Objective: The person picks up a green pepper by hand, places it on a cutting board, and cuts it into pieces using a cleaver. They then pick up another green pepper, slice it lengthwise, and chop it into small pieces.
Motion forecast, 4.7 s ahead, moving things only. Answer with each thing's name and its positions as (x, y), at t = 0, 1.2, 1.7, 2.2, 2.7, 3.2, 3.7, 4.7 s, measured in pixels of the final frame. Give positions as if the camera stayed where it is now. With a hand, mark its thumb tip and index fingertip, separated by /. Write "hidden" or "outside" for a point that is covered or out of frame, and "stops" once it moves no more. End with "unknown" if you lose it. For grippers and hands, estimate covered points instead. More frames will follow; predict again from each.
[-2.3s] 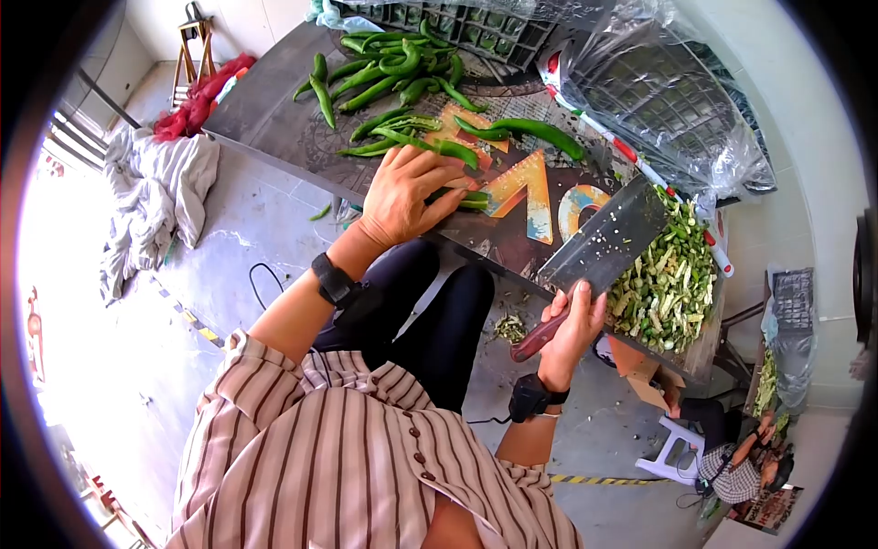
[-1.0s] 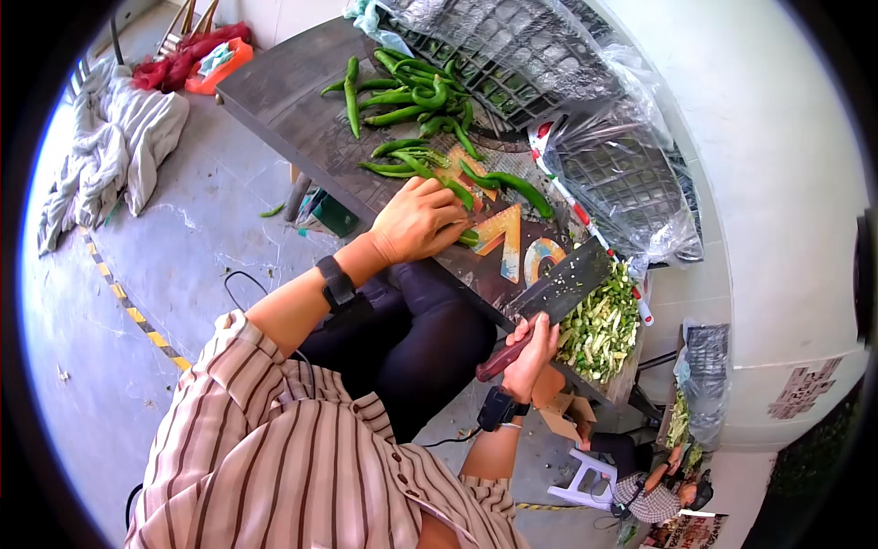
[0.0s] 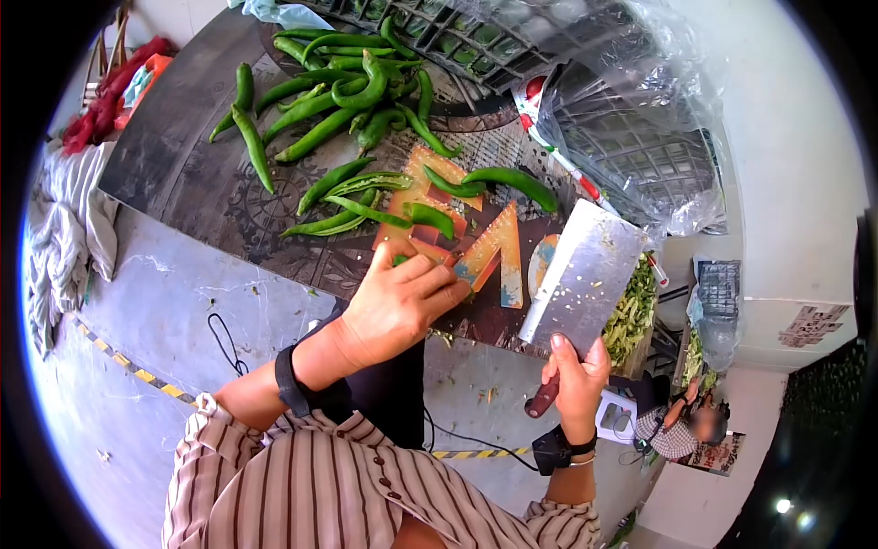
cleaver with dark red handle: (579, 285) (479, 298) (469, 292) (468, 273) (474, 287) (451, 264) (468, 277) (447, 243)
green pepper piece: (403, 264) (437, 270) hidden hidden hidden hidden (453, 292) (444, 285)
left hand: (433, 307)/(460, 286) (434, 313)/(451, 292) (434, 310)/(449, 291) (431, 312)/(451, 290) (434, 310)/(450, 287) (431, 308)/(451, 290) (430, 302)/(444, 290) (414, 293)/(429, 281)
right hand: (564, 338)/(568, 327) (517, 351)/(518, 334) (519, 347)/(524, 333) (505, 323)/(513, 316) (514, 347)/(524, 338) (494, 323)/(504, 315) (507, 339)/(519, 331) (482, 302)/(498, 299)

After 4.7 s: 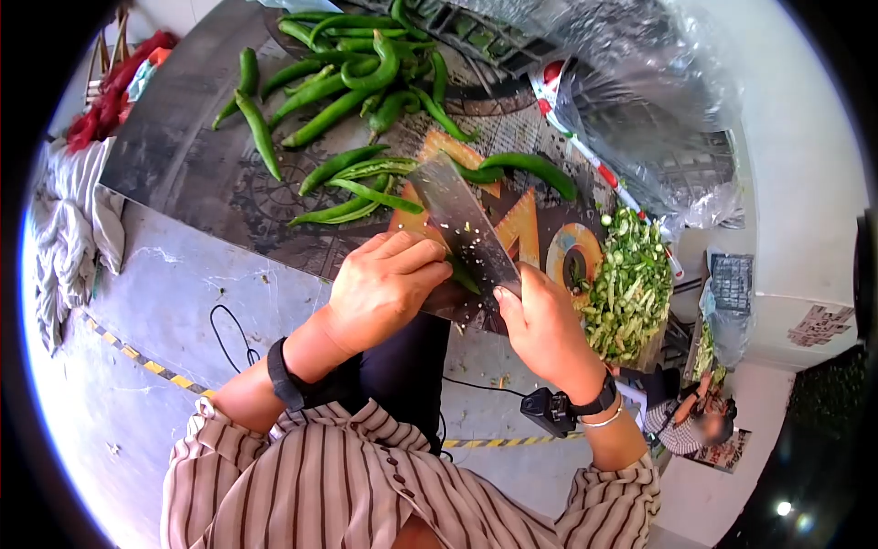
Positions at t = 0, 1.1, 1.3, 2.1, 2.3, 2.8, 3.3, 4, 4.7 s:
cleaver with dark red handle: (464, 231) (474, 221) (494, 247) (453, 237) (476, 231) (459, 259) (454, 253) (457, 259) (454, 243)
green pepper piece: (461, 274) (455, 270) (455, 272) (448, 273) (443, 265) (437, 263) (431, 261) (434, 267) (427, 263)
left hand: (429, 282)/(445, 270) (431, 281)/(444, 269) (432, 283)/(443, 272) (421, 280)/(438, 264) (418, 276)/(436, 259) (415, 276)/(427, 260) (402, 261)/(409, 251) (408, 266)/(405, 261) (407, 267)/(412, 254)
right hand: (500, 293)/(516, 290) (500, 291)/(518, 291) (522, 316)/(538, 314) (491, 298)/(509, 293) (504, 296)/(521, 295) (501, 320)/(513, 310) (496, 312)/(513, 304) (502, 321)/(516, 312) (496, 309)/(512, 303)

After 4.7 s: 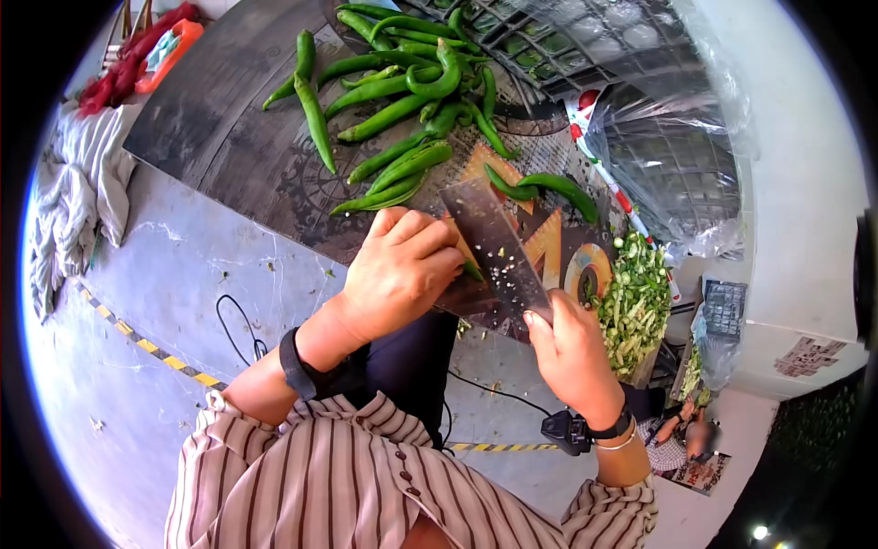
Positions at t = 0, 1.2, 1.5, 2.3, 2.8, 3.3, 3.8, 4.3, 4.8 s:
cleaver with dark red handle: (497, 254) (485, 265) (472, 244) (555, 331) (557, 337) (574, 341) (557, 307) (538, 282) (539, 291)
green pepper piece: (471, 270) (518, 269) (518, 265) (514, 275) (537, 279) (546, 271) stops
green pepper piece: (497, 217) (497, 217) (497, 217) (497, 217) (497, 217) (503, 224) (491, 278) stops
left hand: (451, 272)/(459, 261) (446, 269)/(443, 268) (448, 271)/(452, 267) (464, 268)/(497, 232) (517, 270)/(530, 252) (492, 223)/(503, 213) (476, 277)/(498, 256) (453, 298)/(464, 281) (473, 305)/(479, 295)
right hand: (530, 317)/(544, 313) (523, 324)/(536, 315) (510, 303)/(526, 300) (548, 367)/(547, 368) (545, 374)/(544, 373) (563, 378)/(560, 383) (555, 358)/(547, 357) (544, 339)/(544, 343) (548, 349)/(549, 355)

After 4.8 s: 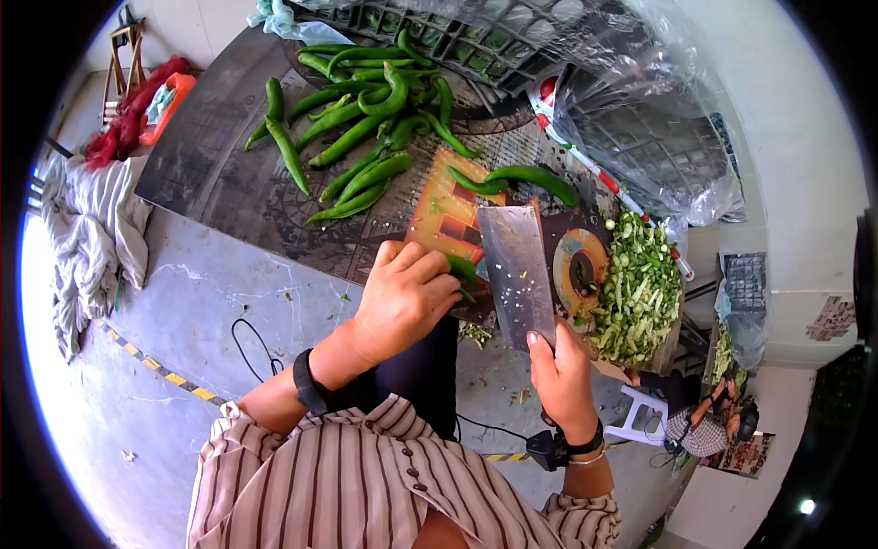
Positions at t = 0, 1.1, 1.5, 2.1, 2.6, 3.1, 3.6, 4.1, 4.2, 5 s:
cleaver with dark red handle: (517, 279) (497, 258) (472, 246) (462, 240) (461, 233) (454, 209) (469, 239) (463, 241) stops
left hand: (451, 299)/(452, 288) (443, 285)/(452, 269) (439, 284)/(445, 280) (438, 284)/(442, 280) (443, 283)/(444, 283) (442, 283)/(445, 280) (443, 284)/(445, 280) (440, 282)/(439, 267) (440, 283)/(440, 269) (449, 279)/(449, 273)
right hand: (533, 336)/(538, 342) (525, 318)/(529, 312) (508, 308)/(517, 299) (499, 296)/(513, 292) (498, 290)/(511, 292) (489, 267)/(499, 265) (503, 300)/(518, 300) (500, 298)/(516, 297) (499, 297)/(515, 296) (492, 293)/(504, 292)

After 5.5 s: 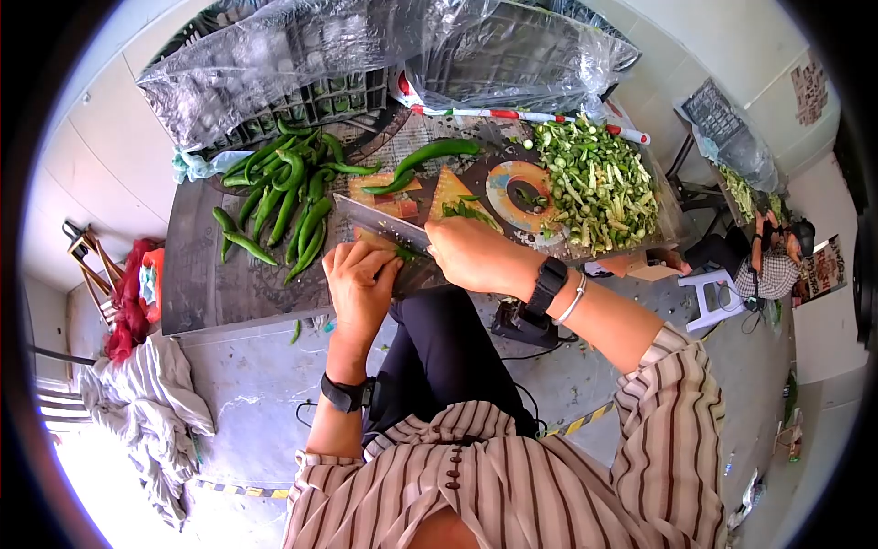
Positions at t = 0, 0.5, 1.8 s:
cleaver with dark red handle: (384, 225) (366, 214) (396, 230)
right hand: (432, 250)/(442, 247) (411, 238)/(422, 234) (438, 249)/(456, 245)

